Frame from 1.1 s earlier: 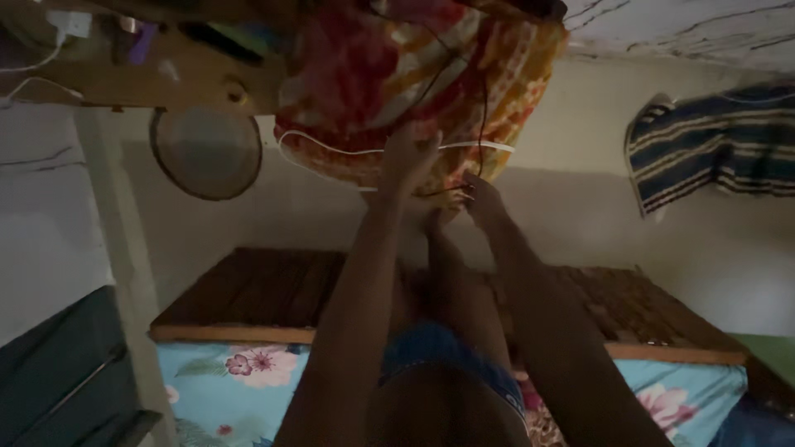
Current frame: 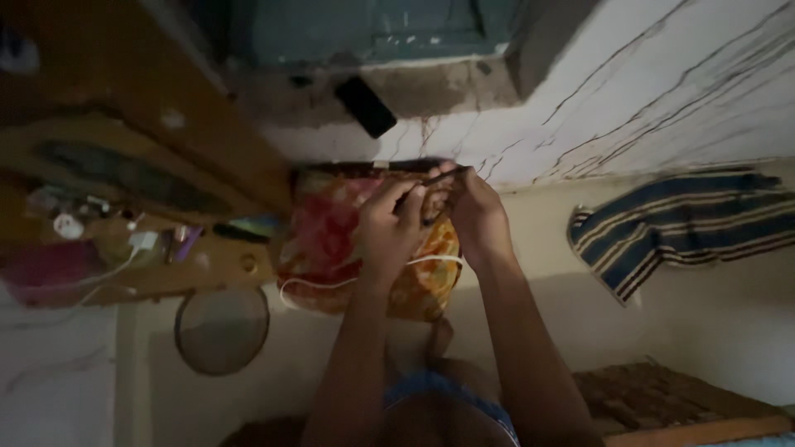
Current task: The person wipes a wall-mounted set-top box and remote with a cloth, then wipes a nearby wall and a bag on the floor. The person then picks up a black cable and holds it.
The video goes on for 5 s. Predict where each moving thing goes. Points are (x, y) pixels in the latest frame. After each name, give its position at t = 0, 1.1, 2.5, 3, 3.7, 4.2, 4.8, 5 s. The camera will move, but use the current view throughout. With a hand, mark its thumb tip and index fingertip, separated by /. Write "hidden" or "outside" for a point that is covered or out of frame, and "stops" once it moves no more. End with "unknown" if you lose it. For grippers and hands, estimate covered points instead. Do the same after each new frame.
black cable: (441, 178) outside outside outside outside outside outside outside
left hand: (419, 187)/(417, 183) outside outside outside outside outside outside outside
right hand: (474, 170)/(445, 171) outside/(761, 271) (724, 360)/(714, 338) outside outside outside outside outside

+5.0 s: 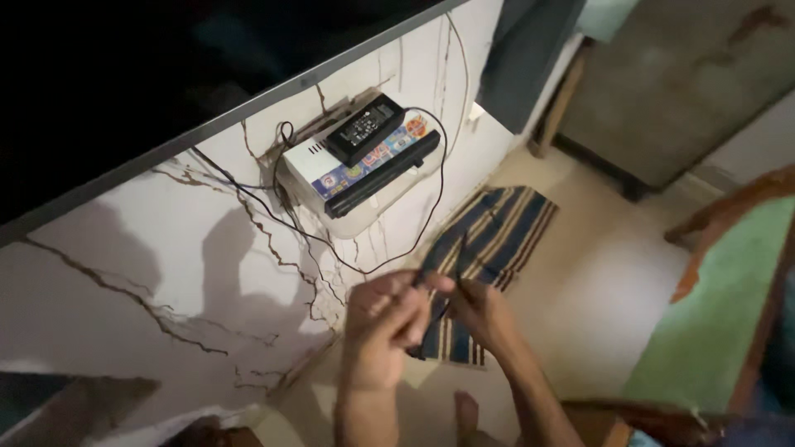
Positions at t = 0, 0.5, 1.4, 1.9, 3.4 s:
black cable: (445, 271) (467, 146) (418, 170) (339, 233) (318, 200)
left hand: (410, 290)/(436, 281) (428, 202)/(433, 187) (390, 260)/(436, 246) (336, 240)/(374, 230) (332, 192)/(311, 173)
right hand: (450, 294)/(450, 293) (498, 231)/(493, 250) (469, 223)/(464, 224) (398, 257)/(388, 248) (368, 212)/(356, 214)

